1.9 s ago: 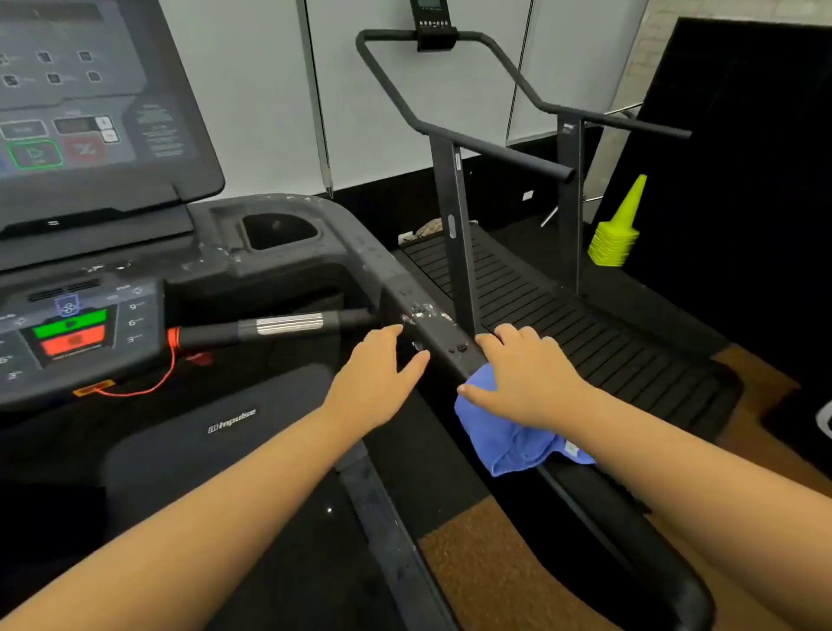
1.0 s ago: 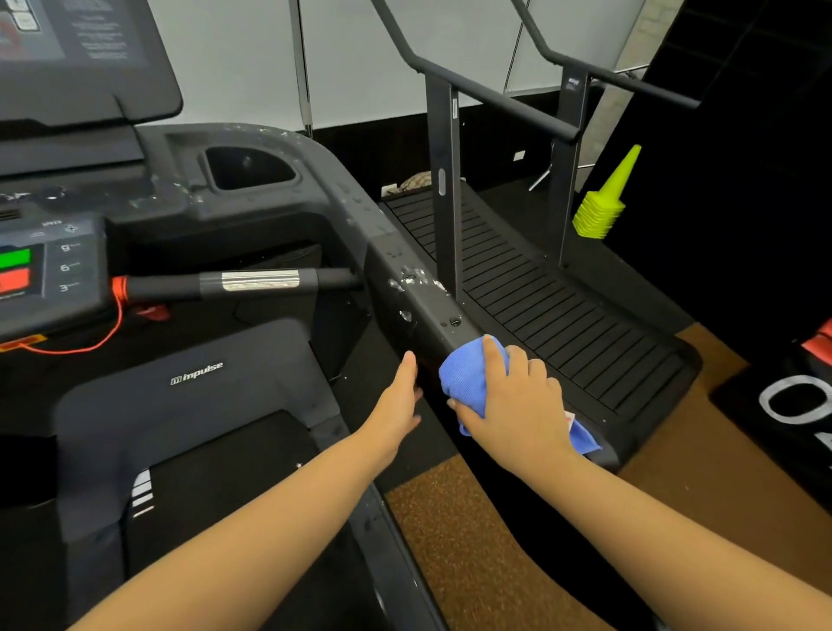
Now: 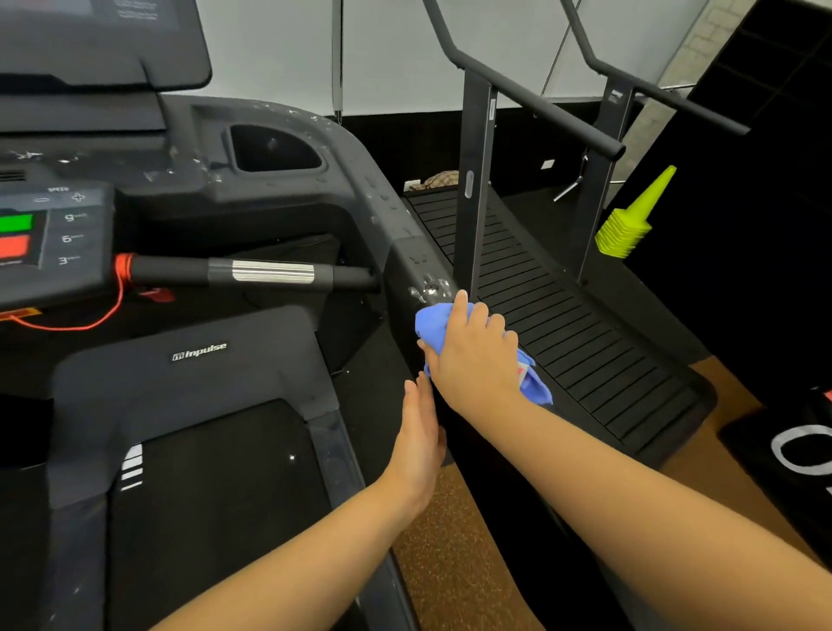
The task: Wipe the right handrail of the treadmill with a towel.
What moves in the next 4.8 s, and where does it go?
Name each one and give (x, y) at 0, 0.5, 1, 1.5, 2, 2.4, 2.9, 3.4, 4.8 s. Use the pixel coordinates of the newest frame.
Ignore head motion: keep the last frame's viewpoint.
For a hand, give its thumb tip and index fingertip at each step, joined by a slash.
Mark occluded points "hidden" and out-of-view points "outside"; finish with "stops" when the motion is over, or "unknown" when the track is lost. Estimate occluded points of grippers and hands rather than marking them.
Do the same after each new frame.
blue towel: (471, 349) (426, 282) (465, 348) (485, 380) (441, 309) (408, 252) (420, 290) (520, 448) (420, 275)
left hand: (433, 383)/(427, 373) (413, 373)/(427, 368) (402, 365)/(442, 364) (455, 370)/(416, 343) (324, 321)/(308, 268) (310, 290)/(292, 267) (306, 287)/(290, 263) (303, 287)/(288, 263) (322, 275)/(291, 262)
right hand: (427, 339)/(469, 290) (396, 289)/(418, 236) (455, 387)/(445, 325) (464, 400)/(484, 333) (415, 310)/(440, 264) (385, 266)/(399, 212) (430, 363)/(415, 340) (536, 531)/(483, 444) (399, 293)/(397, 232)

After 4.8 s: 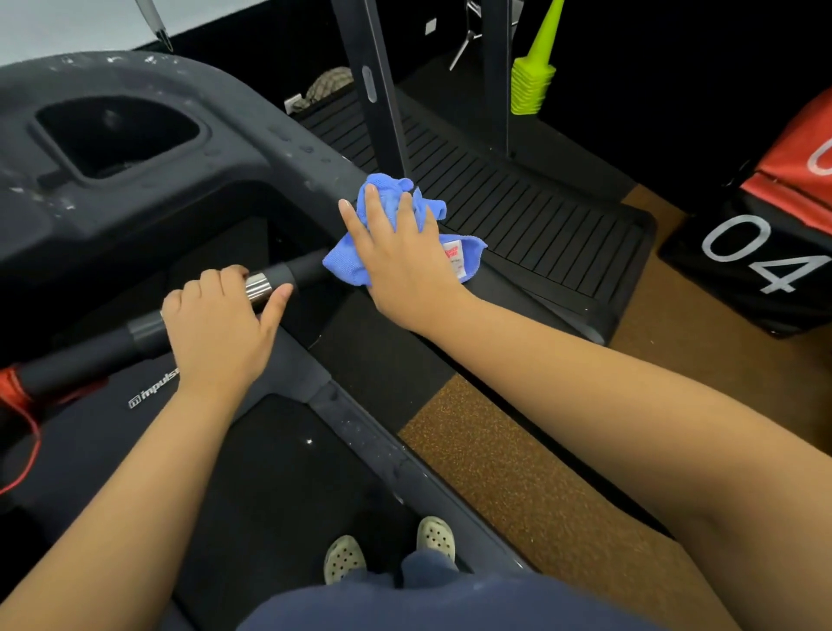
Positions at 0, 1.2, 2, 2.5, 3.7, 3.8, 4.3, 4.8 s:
blue towel: (398, 237) (473, 290) (376, 192) (462, 284) (300, 155) (278, 150) (377, 219) (389, 221)
right hand: (381, 266)/(350, 194) (443, 299)/(464, 225) (350, 208)/(368, 212) (460, 327)/(447, 241) (279, 189)/(273, 104) (263, 171)/(288, 102) (367, 251)/(372, 202) (366, 248)/(374, 180)

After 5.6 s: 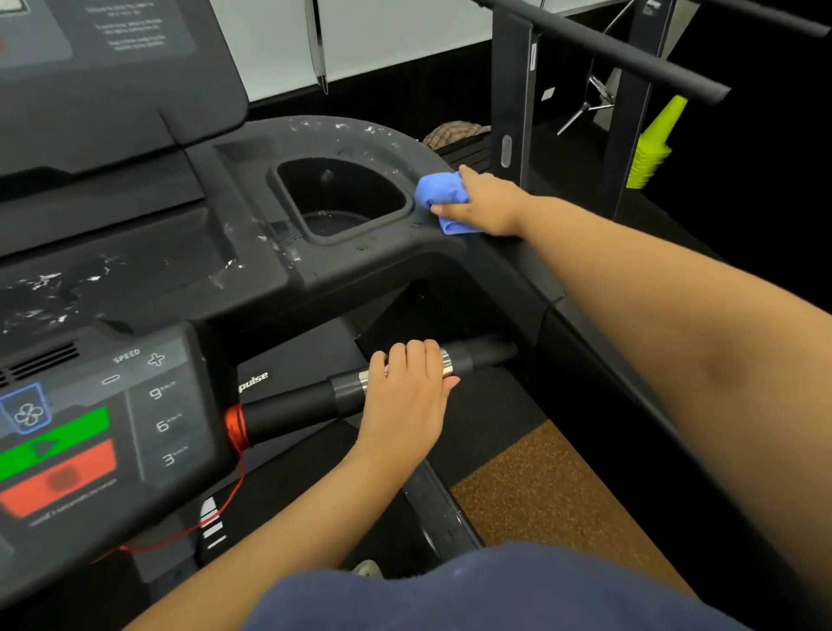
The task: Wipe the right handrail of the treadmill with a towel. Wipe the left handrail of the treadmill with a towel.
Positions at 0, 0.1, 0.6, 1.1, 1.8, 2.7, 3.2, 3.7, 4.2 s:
blue towel: (449, 202) (468, 195) (554, 283) (568, 317) (484, 233) (564, 316) (521, 267) (460, 211) (491, 208)
left hand: (450, 372)/(417, 346) (449, 373)/(418, 347) (449, 372)/(419, 351) (449, 371)/(418, 349) (450, 369)/(420, 347) (447, 373)/(423, 349) (448, 372)/(423, 349) (466, 362)/(430, 345) (520, 219)/(486, 175)
right hand: (433, 208)/(462, 173) (445, 200)/(471, 201) (531, 309)/(556, 289) (557, 368)/(543, 299) (460, 276)/(455, 191) (541, 379)/(515, 299) (495, 292)/(481, 217) (436, 255)/(431, 173) (513, 300)/(537, 223)

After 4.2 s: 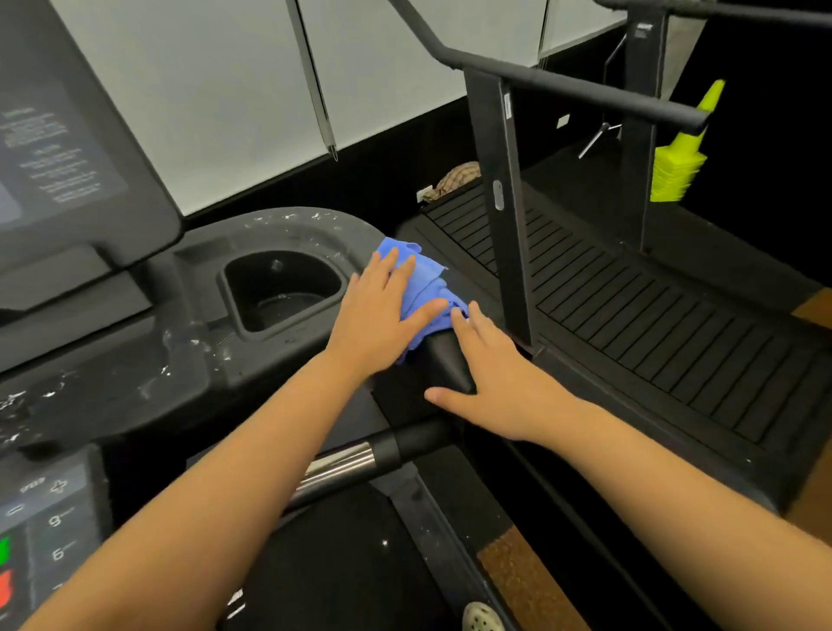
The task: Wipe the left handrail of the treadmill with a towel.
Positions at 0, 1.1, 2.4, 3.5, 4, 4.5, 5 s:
blue towel: (413, 289) (340, 224) (317, 211) (357, 292) (259, 351) (231, 328) (218, 251)
left hand: (439, 300)/(409, 255) (362, 208)/(345, 223) (329, 199)/(312, 200) (375, 306)/(364, 300) (251, 418)/(250, 361) (243, 338)/(235, 317) (223, 239)/(208, 240)
right hand: (426, 392)/(457, 303) (450, 418)/(435, 372) (399, 318)/(406, 268) (398, 317)/(400, 268) (392, 318)/(397, 265) (391, 321)/(396, 265) (396, 330)/(404, 277)

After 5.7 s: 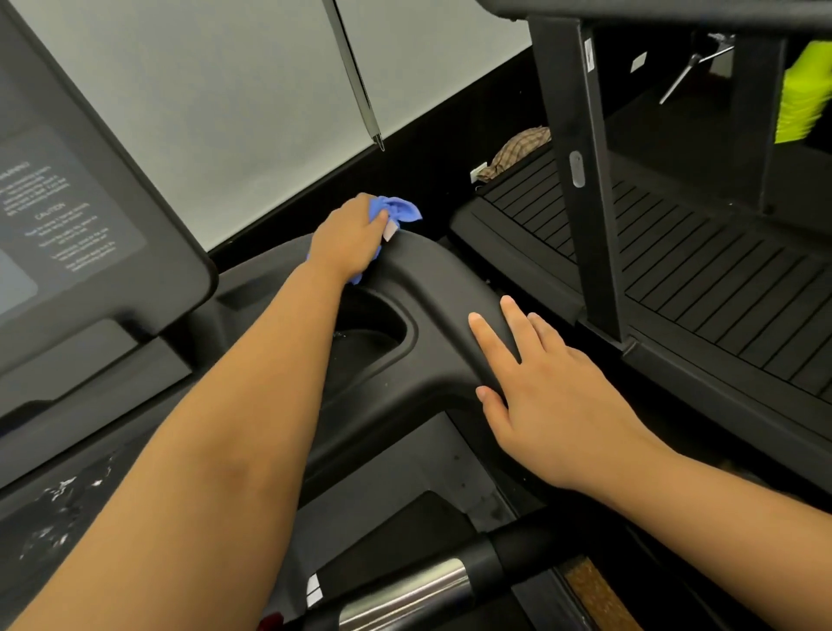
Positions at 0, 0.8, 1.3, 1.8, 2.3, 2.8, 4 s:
blue towel: (374, 228) (419, 352) (294, 393) (248, 284) (366, 241) (453, 293) (290, 428)
left hand: (382, 209)/(380, 208) (443, 392)/(432, 329) (312, 432)/(269, 407) (252, 288)/(225, 290) (372, 227)/(362, 214) (473, 303)/(484, 266) (307, 443)/(258, 391)
right hand: (485, 392)/(487, 319) (478, 387)/(504, 284) (477, 386)/(494, 294) (475, 387)/(500, 290) (477, 386)/(505, 279) (473, 392)/(512, 276) (380, 489)/(355, 411)

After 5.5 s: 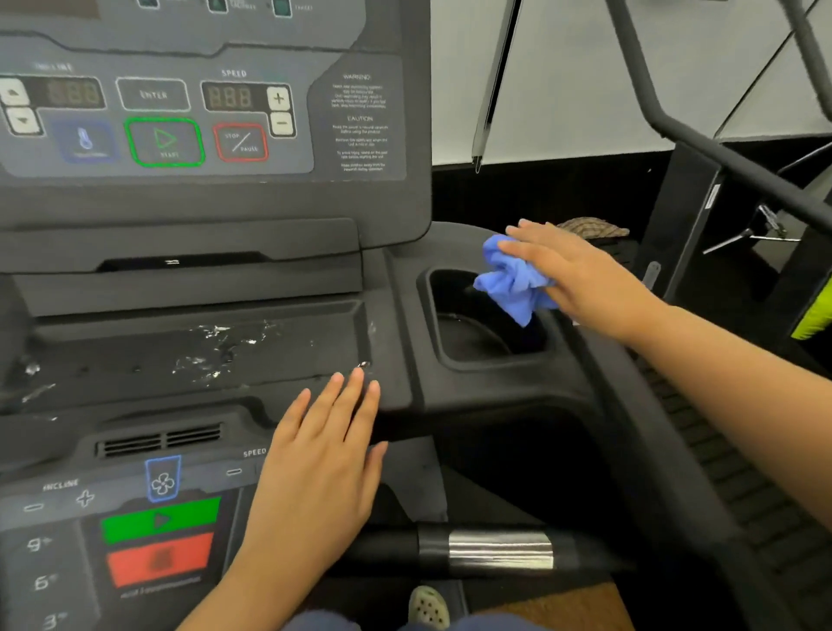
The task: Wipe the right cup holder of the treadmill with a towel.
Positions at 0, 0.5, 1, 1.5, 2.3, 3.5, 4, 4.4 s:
blue towel: (516, 276) (485, 301) (504, 285) (616, 369) (446, 271) (493, 344) (519, 383) (465, 385)
left hand: (374, 446)/(358, 397) (359, 438)/(356, 407) (362, 441)/(358, 404) (363, 441)/(357, 405) (361, 439)/(357, 401) (360, 442)/(358, 406) (364, 443)/(363, 408) (366, 435)/(364, 399)
right hand: (544, 278)/(509, 235) (479, 318)/(459, 324) (511, 309)/(480, 304) (630, 399)/(591, 361) (459, 290)/(428, 268) (496, 351)/(491, 360) (538, 407)/(487, 387) (446, 419)/(433, 364)

